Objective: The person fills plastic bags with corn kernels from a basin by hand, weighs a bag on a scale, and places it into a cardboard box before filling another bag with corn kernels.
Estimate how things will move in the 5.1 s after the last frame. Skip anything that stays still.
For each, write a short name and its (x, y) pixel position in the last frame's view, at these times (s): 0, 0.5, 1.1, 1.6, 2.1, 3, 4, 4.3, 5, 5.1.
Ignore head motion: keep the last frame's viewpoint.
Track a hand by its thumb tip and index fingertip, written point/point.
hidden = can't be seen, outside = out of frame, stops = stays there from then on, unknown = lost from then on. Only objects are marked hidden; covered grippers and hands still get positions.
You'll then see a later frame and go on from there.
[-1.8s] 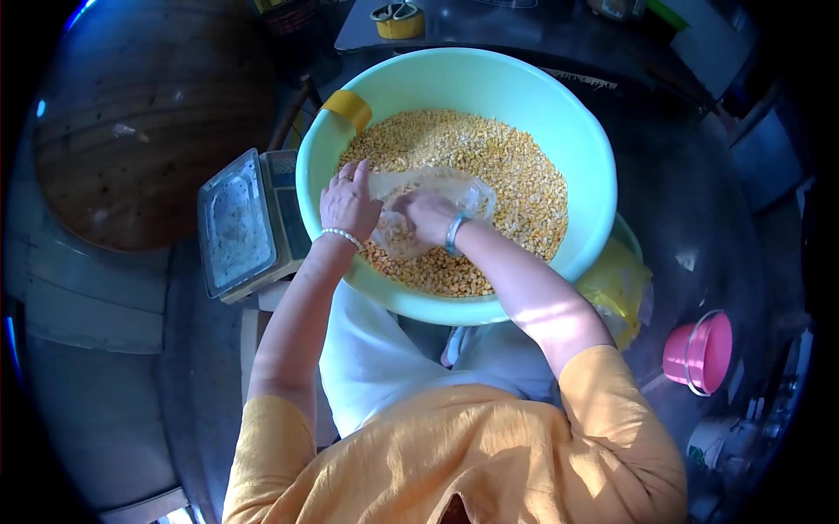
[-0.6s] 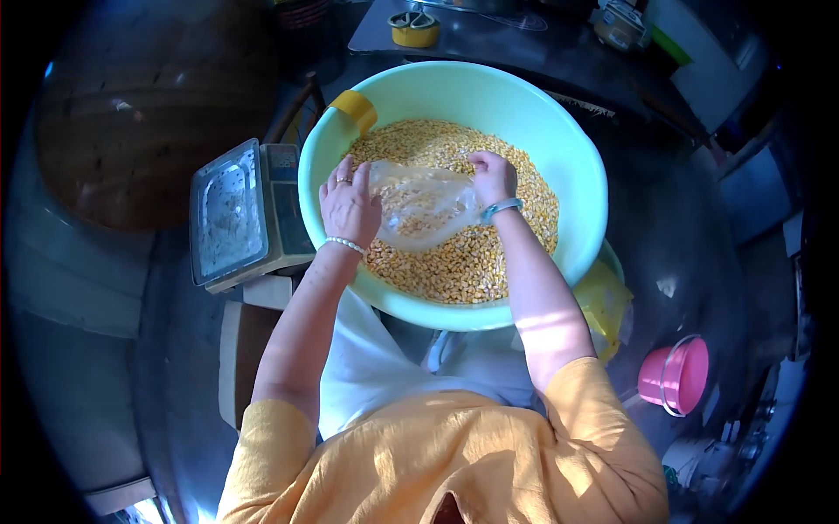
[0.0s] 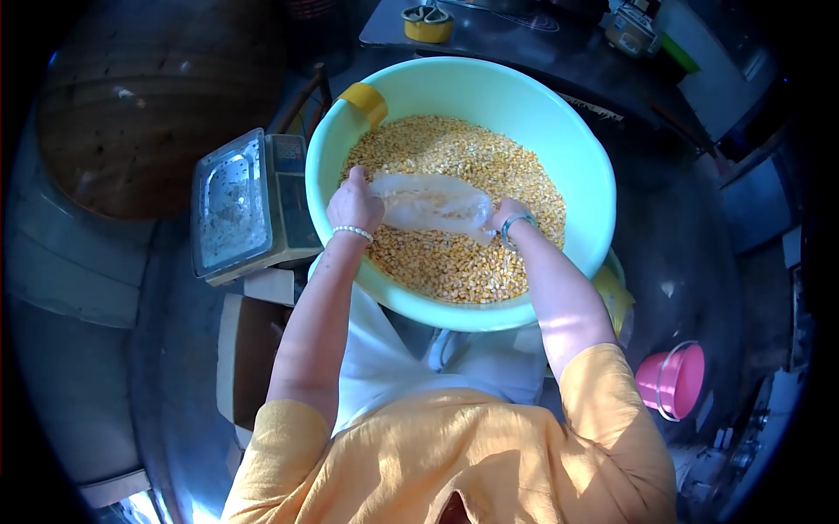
clear plastic bag: (427, 204) (432, 211) (436, 212) (435, 211) (446, 209) (433, 215) (435, 208) (437, 206) (430, 203) (425, 207)
left hand: (371, 195)/(366, 172) (384, 191)/(373, 192) (388, 199)/(378, 194) (384, 196)/(376, 195) (383, 199)/(377, 197) (376, 210)/(376, 198) (379, 207)/(369, 192) (391, 202)/(386, 193) (383, 195)/(384, 178) (380, 197)/(384, 179)
right hand: (487, 219)/(502, 210) (497, 202)/(503, 204) (500, 201)/(505, 203) (481, 158)/(484, 161) (400, 233)/(406, 231) (425, 190)/(409, 186) (475, 208)/(492, 204) (481, 204)/(490, 202) (459, 159)/(458, 171) (422, 180)/(426, 190)

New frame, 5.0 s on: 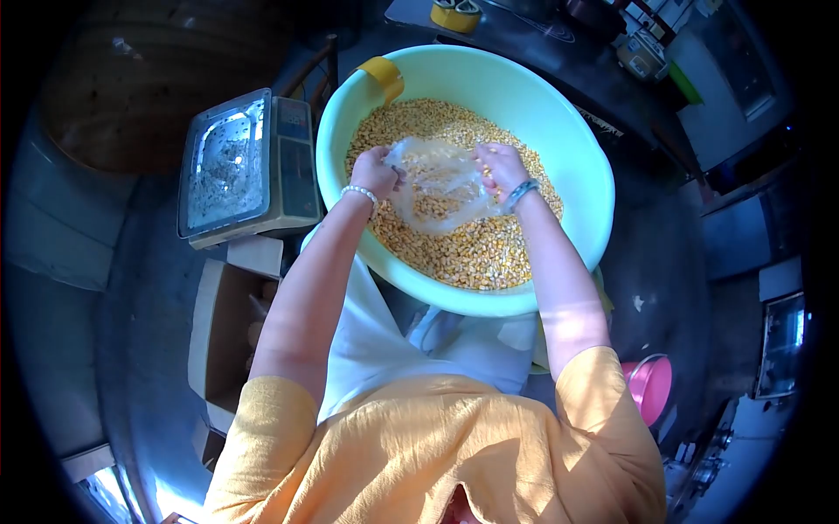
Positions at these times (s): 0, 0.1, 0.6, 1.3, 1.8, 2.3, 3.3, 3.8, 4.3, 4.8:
left hand: (394, 171)/(396, 154) (392, 172)/(397, 155) (393, 174)/(395, 157) (395, 181)/(390, 158) (403, 181)/(393, 160) (401, 178)/(393, 159) (395, 170)/(391, 159) (371, 184)/(376, 171) (386, 180)/(381, 172) (393, 167)/(379, 173)
right hand: (476, 146)/(473, 157) (436, 161)/(437, 172) (427, 166)/(427, 167) (421, 195)/(409, 193) (500, 196)/(505, 191) (479, 200)/(488, 201) (439, 156)/(440, 168) (388, 170)/(383, 171) (508, 159)/(503, 153) (465, 209)/(478, 196)

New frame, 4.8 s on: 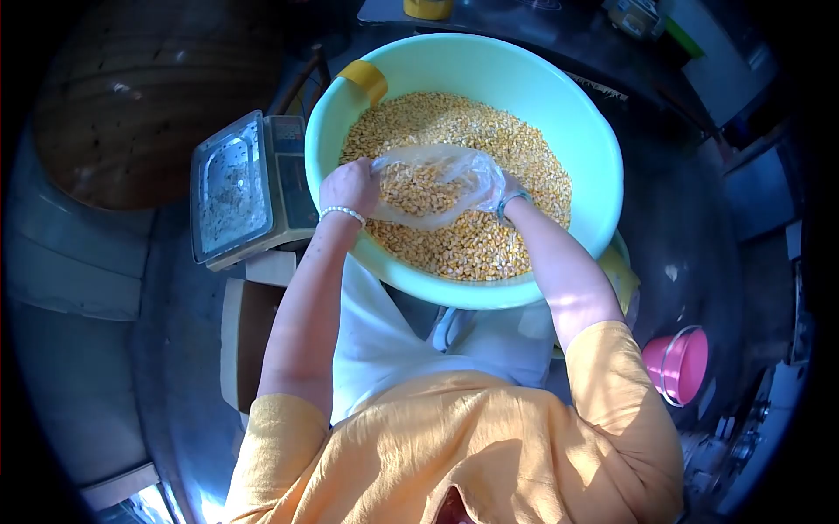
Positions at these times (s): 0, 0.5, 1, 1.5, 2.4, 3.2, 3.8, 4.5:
right hand: (468, 198)/(481, 183) (466, 195)/(479, 181) (481, 179)/(485, 180) (438, 146)/(448, 159) (415, 214)/(408, 211) (483, 188)/(491, 181) (462, 198)/(474, 182) (504, 151)/(506, 158)

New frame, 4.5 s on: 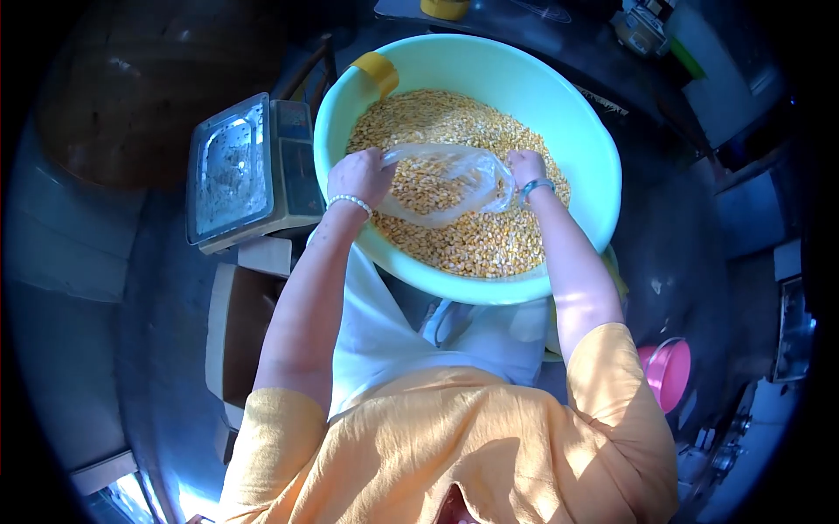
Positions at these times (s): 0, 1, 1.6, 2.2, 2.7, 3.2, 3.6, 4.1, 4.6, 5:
left hand: (390, 163)/(379, 168) (380, 164)/(378, 169) (386, 169)/(379, 168) (392, 170)/(381, 163) (395, 171)/(380, 167) (384, 170)/(379, 166) (378, 169)/(377, 169) (376, 173)/(378, 164) (375, 169)/(376, 166) (383, 169)/(379, 166)
right hand: (507, 154)/(509, 161) (452, 160)/(445, 159) (472, 143)/(466, 139) (486, 190)/(489, 189) (473, 203)/(483, 194) (487, 183)/(492, 188) (501, 133)/(501, 147) (390, 173)/(389, 172) (424, 231)/(413, 226) (501, 140)/(497, 132)

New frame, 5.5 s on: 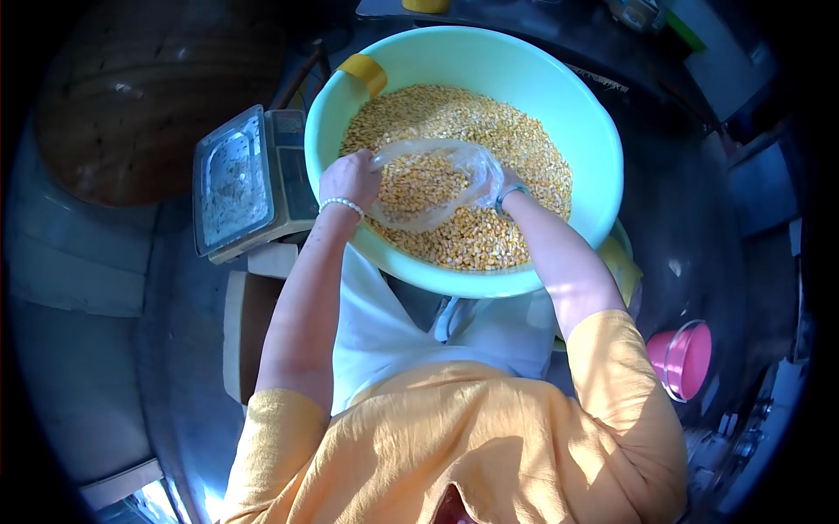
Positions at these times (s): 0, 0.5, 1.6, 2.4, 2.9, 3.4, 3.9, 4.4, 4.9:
right hand: (466, 202)/(480, 180) (466, 194)/(481, 178) (408, 168)/(421, 171) (420, 190)/(411, 185) (510, 170)/(512, 161) (472, 197)/(487, 183) (476, 188)/(484, 184) (487, 162)/(492, 170) (406, 167)/(417, 174)

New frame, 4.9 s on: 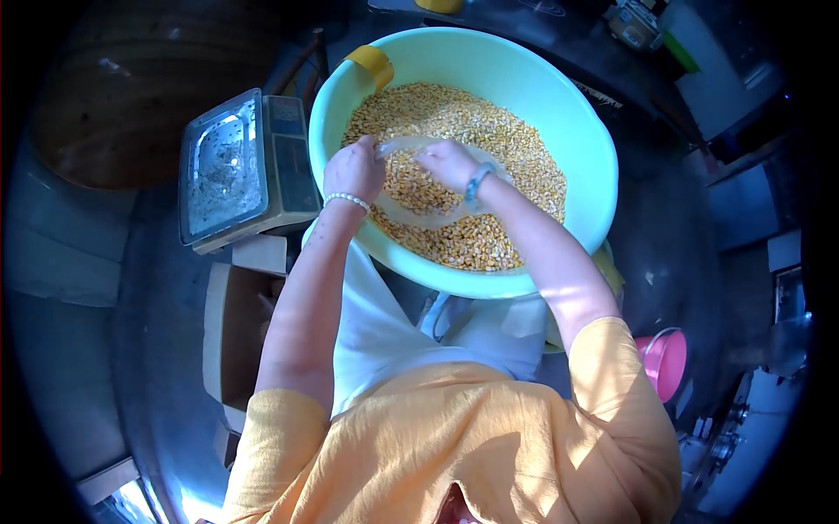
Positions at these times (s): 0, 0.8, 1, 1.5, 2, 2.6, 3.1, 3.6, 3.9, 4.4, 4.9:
right hand: (414, 164)/(424, 172) (415, 225)/(409, 223) (419, 204)/(406, 206) (495, 176)/(498, 171) (468, 207)/(479, 182) (465, 202)/(476, 184) (493, 126)/(492, 142) (377, 175)/(373, 173) (389, 169)/(382, 172) (498, 146)/(496, 143) (464, 206)/(477, 184)

